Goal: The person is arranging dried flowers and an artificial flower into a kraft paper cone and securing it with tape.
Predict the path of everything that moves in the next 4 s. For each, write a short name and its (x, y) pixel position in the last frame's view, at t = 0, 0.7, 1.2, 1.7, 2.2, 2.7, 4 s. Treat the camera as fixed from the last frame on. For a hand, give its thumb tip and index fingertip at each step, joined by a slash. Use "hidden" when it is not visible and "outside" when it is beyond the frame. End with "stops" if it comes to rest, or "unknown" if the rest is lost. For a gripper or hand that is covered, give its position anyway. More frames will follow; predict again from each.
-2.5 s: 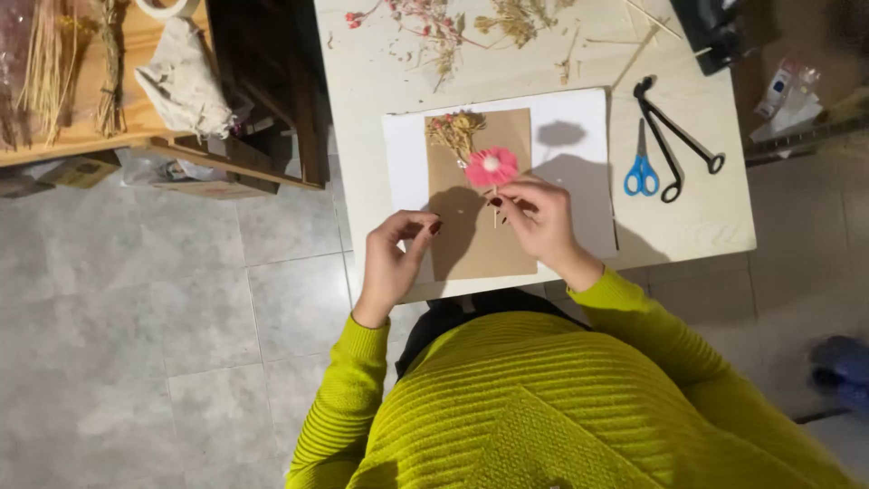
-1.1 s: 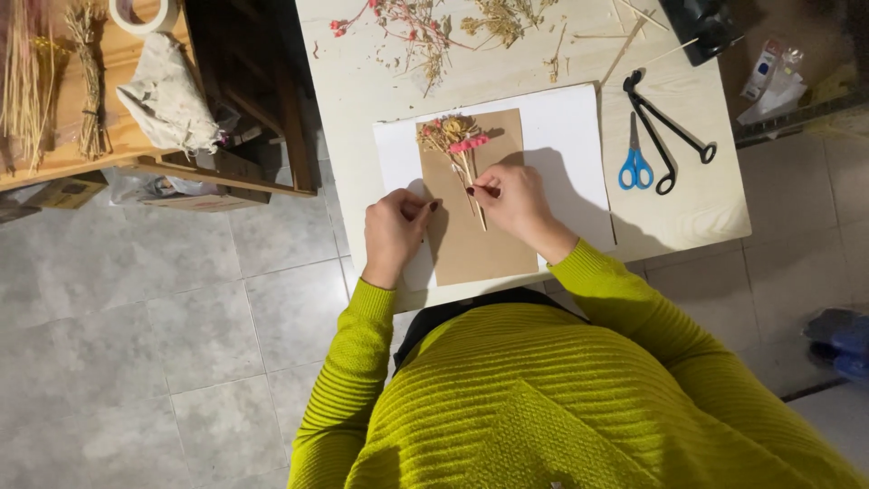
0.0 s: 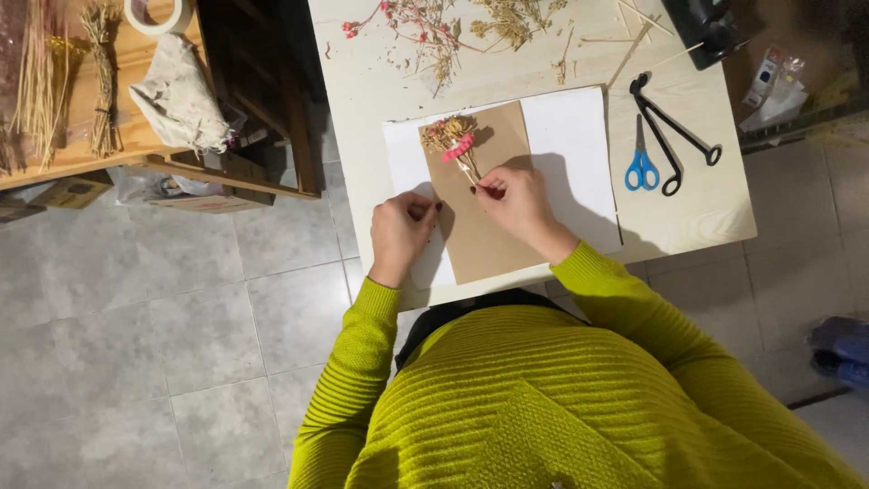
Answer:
pink artificial flower: (459, 148) (436, 145) stops
piece of clear tape: hidden hidden hidden hidden (650, 12) (657, 58) hidden
left hand: (436, 208)/(427, 208) (431, 198)/(427, 201) (578, 200)/(560, 225) (663, 72)/(662, 45) (651, 59)/(649, 44) (657, 61)/(681, 35) (470, 241)/(464, 236)
right hand: (479, 188)/(485, 184) (521, 173)/(522, 166) (785, 58)/(789, 53) (649, 26)/(647, 30) (662, 20)/(660, 21) (666, 63)/(669, 60) (536, 221)/(511, 148)

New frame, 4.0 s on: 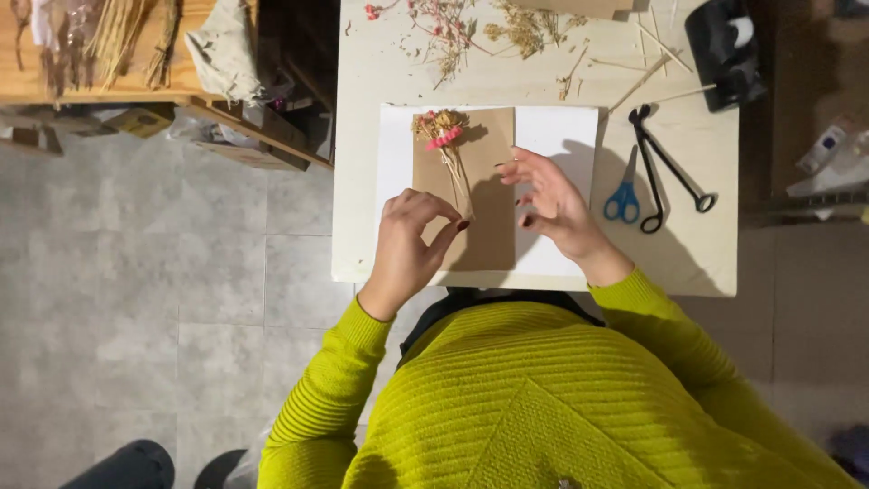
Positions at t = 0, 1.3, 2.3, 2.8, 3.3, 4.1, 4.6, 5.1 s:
piece of clear tape: hidden hidden hidden (504, 293) (511, 286) (506, 206) (462, 199) (462, 199)
left hand: (459, 226)/(454, 219) (461, 245)/(463, 231) (461, 254)/(467, 244) (496, 330)/(479, 325) (499, 336)/(482, 329) (456, 233)/(453, 231) (444, 205)/(430, 210) (448, 204)/(432, 209)
right hand: (523, 220)/(518, 150) (496, 230)/(477, 201) (552, 134)/(560, 88) (529, 235)/(506, 240) (514, 289)/(524, 281) (501, 209)/(514, 209) (478, 199)/(487, 198) (477, 198)/(485, 199)

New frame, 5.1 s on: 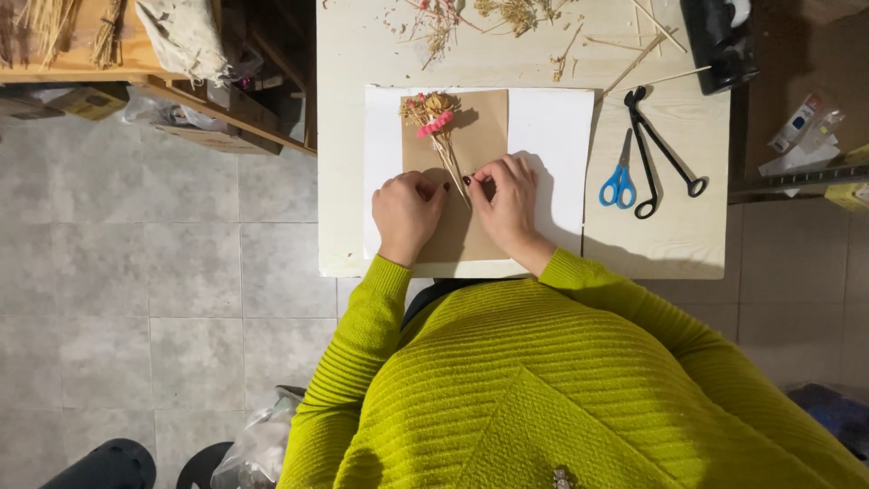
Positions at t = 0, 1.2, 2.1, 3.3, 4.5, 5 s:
pink artificial flower: (434, 125) (434, 125) (432, 126) (433, 125) (422, 135) (420, 142)
small bunch of dried flowers: (429, 109) (429, 109) (429, 109) (429, 109) (421, 90) (410, 95)
left hand: (444, 189)/(427, 195) (428, 186)/(415, 184) (428, 186)/(415, 184) (390, 148)/(380, 135) (370, 133)/(419, 115) (368, 97)/(387, 53)
right hand: (473, 181)/(482, 182) (473, 163)/(477, 156) (447, 152)/(453, 152) (453, 158)/(457, 156) (450, 155)/(454, 149) (449, 157)/(451, 151)

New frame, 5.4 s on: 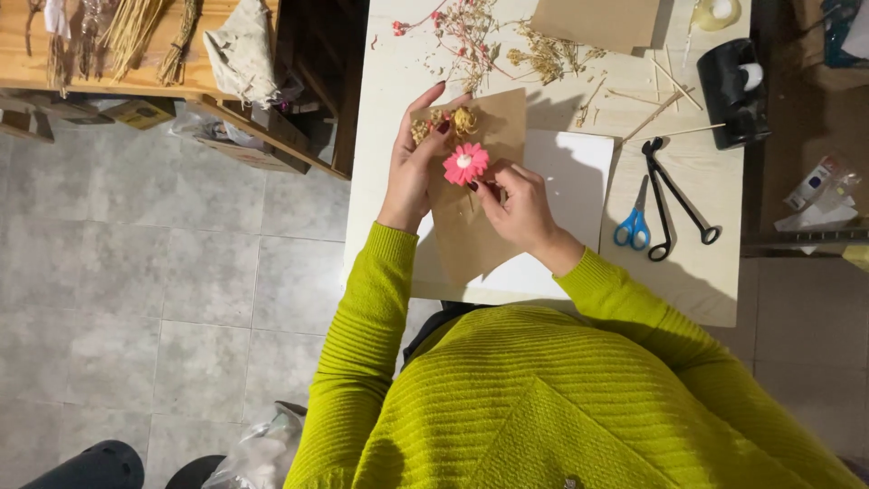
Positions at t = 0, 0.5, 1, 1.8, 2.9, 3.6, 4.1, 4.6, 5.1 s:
pink artificial flower: (466, 164) (464, 154) (450, 156) (449, 155) (448, 142) stops
small bunch of dried flowers: (449, 125) (448, 126) (457, 141) stops
left hand: (443, 135)/(441, 84) (445, 130)/(442, 87) (478, 275)/(486, 259) (460, 206)/(462, 199) (467, 211)/(466, 202) (473, 217)/(463, 196) (433, 206)/(415, 204) (496, 248)/(467, 208) (489, 242)/(464, 203)
right hand: (479, 183)/(481, 175) (476, 184)/(479, 179) (466, 190)/(464, 185) (466, 188)/(464, 182) (463, 172)/(462, 168) stops

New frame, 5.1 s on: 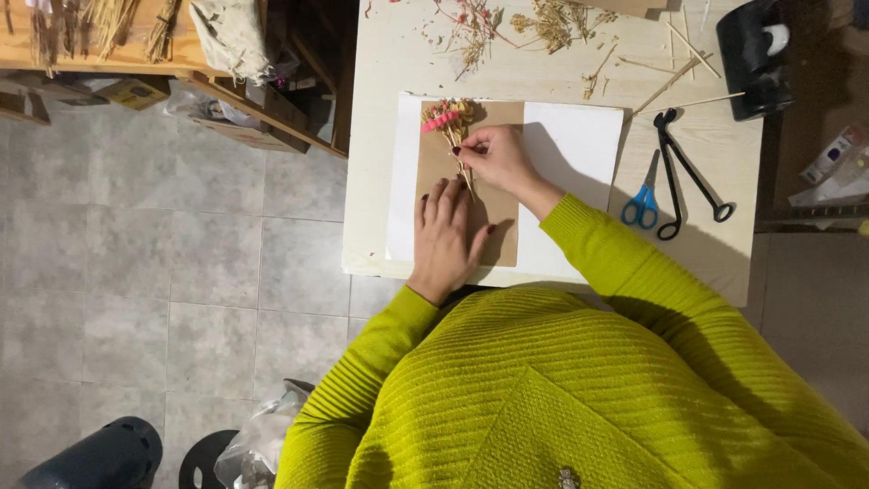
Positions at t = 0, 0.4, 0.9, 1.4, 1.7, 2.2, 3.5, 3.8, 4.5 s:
left hand: (486, 224)/(460, 184) (477, 198)/(449, 146) (475, 198)/(455, 147) (477, 198)/(453, 146) (478, 198)/(453, 148) (480, 198)/(455, 146) (479, 198)/(453, 147) (467, 193)/(452, 148) (443, 190)/(455, 151)
right hand: (459, 153)/(462, 148) (469, 156)/(466, 148) (497, 207)/(477, 186) (524, 135)/(525, 116) (526, 127)/(542, 95) (516, 111)/(528, 109) (498, 132)/(503, 132) (463, 149)/(485, 124) (465, 166)/(493, 106)

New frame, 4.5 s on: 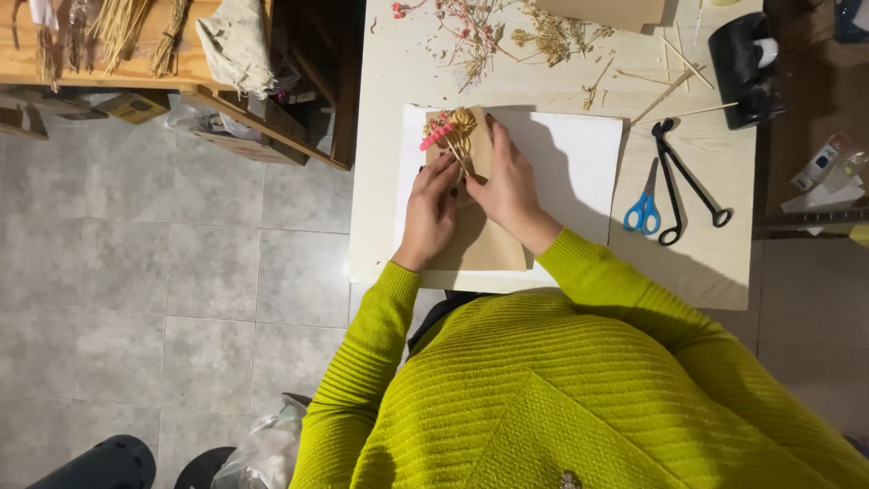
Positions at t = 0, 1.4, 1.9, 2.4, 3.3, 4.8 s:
pink artificial flower: (436, 137) (423, 133) (441, 153) (391, 118) (407, 134) (444, 156)
small bunch of dried flowers: (454, 126) (429, 103) (437, 119) (376, 106) (400, 111) (419, 136)
kraft paper sheet: (470, 194) (465, 184) (470, 189) (445, 166) (451, 189) (457, 193)
left hand: (446, 198)/(458, 160) (385, 139)/(425, 111) (425, 176)/(430, 112) (366, 126)/(399, 95) (380, 139)/(420, 109) (408, 121)/(420, 115)
right hand: (467, 175)/(495, 116) (463, 174)/(520, 99) (468, 180)/(475, 170) (460, 292)/(468, 225) (489, 150)/(520, 104) (439, 185)/(451, 127)

